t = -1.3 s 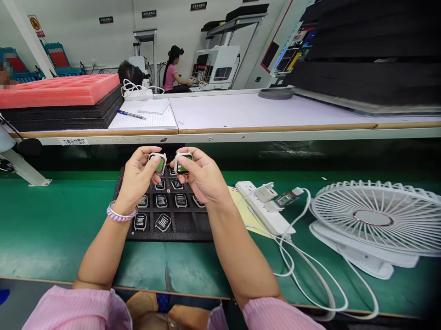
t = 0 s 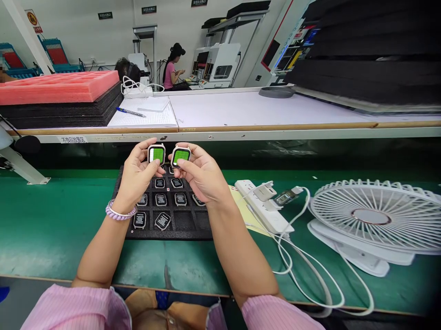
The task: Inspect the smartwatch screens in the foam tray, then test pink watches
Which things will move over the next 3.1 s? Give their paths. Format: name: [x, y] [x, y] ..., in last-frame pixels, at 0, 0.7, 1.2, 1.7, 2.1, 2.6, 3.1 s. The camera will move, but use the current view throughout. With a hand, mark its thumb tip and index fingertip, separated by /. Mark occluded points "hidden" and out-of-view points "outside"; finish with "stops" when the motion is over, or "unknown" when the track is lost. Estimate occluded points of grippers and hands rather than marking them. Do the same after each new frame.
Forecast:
silver smartwatch: [156, 155] [157, 159] [157, 158] [156, 161] [157, 158] [182, 187] [188, 220]
silver smartwatch: [181, 157] [184, 160] [184, 161] [183, 161] [183, 152] [216, 191] [210, 219]
left hand: [164, 160]/[156, 140] [160, 148]/[156, 148] [151, 144]/[158, 145] [157, 149]/[157, 148] [171, 168]/[159, 145] [188, 203]/[185, 181] [182, 227]/[180, 204]
right hand: [173, 160]/[175, 146] [179, 152]/[178, 150] [188, 145]/[179, 149] [188, 145]/[177, 150] [188, 151]/[184, 137] [217, 200]/[209, 179] [207, 228]/[198, 208]

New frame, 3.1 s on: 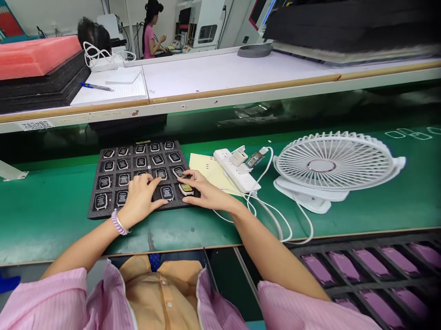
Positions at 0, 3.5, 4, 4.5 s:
foam tray of pink watches: [372, 284] outside outside [189, 225]
left hand: [162, 199]/[159, 180] [374, 272]/[338, 256] outside/[359, 289] [96, 203]/[128, 199]

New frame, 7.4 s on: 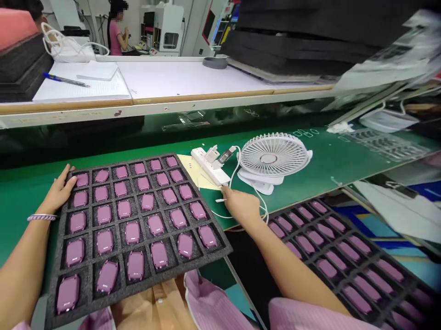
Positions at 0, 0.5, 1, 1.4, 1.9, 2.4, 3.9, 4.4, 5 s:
white charging cable: [219, 214] [161, 190] [126, 197] [134, 162] [152, 145] [138, 160] [143, 157] stops
white charging cable: [262, 202] [194, 214] [153, 214] [200, 219] [205, 192] [209, 195] hidden hidden hidden
left hand: [77, 175]/[70, 164] [94, 187]/[101, 162] [103, 206]/[106, 206] [85, 185]/[84, 185] [89, 183]/[89, 179] [85, 171]/[84, 178] [100, 167]/[102, 169] [105, 167]/[107, 174] [106, 167]/[107, 175]
right hand: [225, 192]/[225, 192] [179, 188]/[180, 192] [138, 192]/[143, 193] [186, 181]/[188, 184] [189, 154]/[185, 156] [181, 162]/[176, 163] [171, 155]/[167, 156] [171, 158]/[166, 160] [165, 168]/[161, 169]

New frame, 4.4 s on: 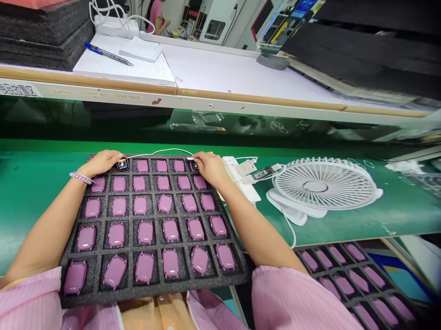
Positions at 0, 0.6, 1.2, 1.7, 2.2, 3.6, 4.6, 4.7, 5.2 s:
white charging cable: [169, 149] [167, 150] [174, 145] [179, 144] [180, 144] [181, 145] [178, 145] [176, 148] [157, 158]
left hand: [124, 155]/[124, 162] [125, 156]/[124, 164] [143, 165]/[143, 167] [146, 159]/[143, 157] [140, 155]/[139, 162] [140, 155]/[140, 163] [140, 153]/[141, 155] [129, 141]/[132, 140] [102, 190]/[102, 191]
right hand: [195, 159]/[188, 160] [186, 169]/[181, 168] [184, 159]/[177, 162] [183, 162]/[176, 163] [183, 161]/[176, 163] [168, 168]/[164, 170] [165, 162]/[160, 164] stops

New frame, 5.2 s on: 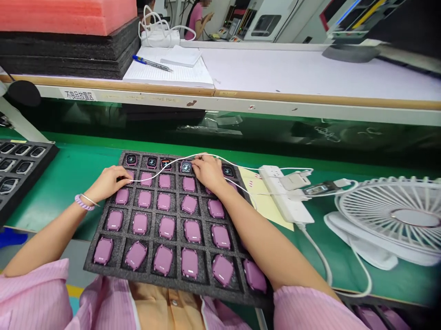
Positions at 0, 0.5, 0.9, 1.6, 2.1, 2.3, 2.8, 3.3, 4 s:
white charging cable: [186, 157] [192, 155] [194, 157] [197, 162] [193, 172] [192, 167] [205, 151] stops
white charging cable: [248, 192] [250, 193] [261, 211] [285, 252] [269, 239] [268, 239] [267, 237] hidden hidden
pink smartwatch: [146, 179] [146, 179] [146, 179] [146, 179] [146, 179] [146, 179] [145, 176] [147, 168] [147, 177]
left hand: [131, 180]/[131, 181] [130, 170]/[130, 169] [132, 168]/[126, 176] [136, 170]/[129, 172] [131, 177]/[124, 179] [140, 174]/[135, 175] [148, 181]/[145, 181] [153, 169]/[147, 168] [154, 168]/[150, 172]
right hand: [193, 165]/[187, 165] [193, 163]/[188, 165] [212, 161]/[207, 163] [245, 188]/[238, 190] [237, 183]/[228, 183] [237, 183]/[229, 184] [238, 182]/[229, 184] [238, 182]/[229, 183] [225, 187]/[219, 190]

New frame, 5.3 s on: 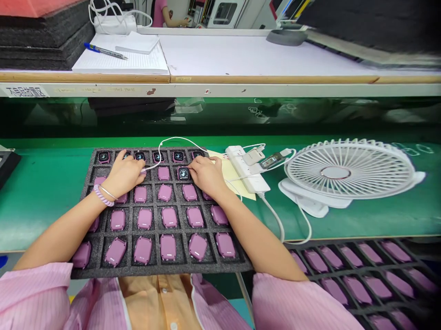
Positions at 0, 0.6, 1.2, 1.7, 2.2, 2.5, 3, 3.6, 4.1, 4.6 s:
white charging cable: [179, 138] [177, 137] [177, 136] [177, 137] [160, 150] [157, 156] [165, 150] [169, 150] [174, 148] [171, 148]
white charging cable: [240, 197] [228, 192] [227, 190] [228, 190] [227, 192] [225, 191] [240, 209] [252, 235] [262, 214] [260, 215]
pink smartwatch: [101, 185] [101, 185] [101, 185] [101, 185] [101, 185] [101, 185] [102, 186] [115, 166] [113, 167] [110, 165]
left hand: [143, 173]/[140, 169] [139, 165]/[141, 172] [141, 166]/[142, 173] [140, 165]/[140, 174] [101, 153]/[105, 149] [90, 172]/[99, 169] [95, 185]/[112, 184] [111, 160]/[125, 165] [112, 162]/[121, 162] [111, 161]/[119, 161]
right hand: [191, 168]/[186, 170] [172, 173]/[167, 175] [172, 171]/[167, 172] [172, 170]/[167, 171] [173, 169]/[168, 172] [173, 169]/[170, 172] [205, 170]/[202, 173] [221, 188]/[216, 191] [217, 185]/[209, 184] [217, 186]/[209, 184]

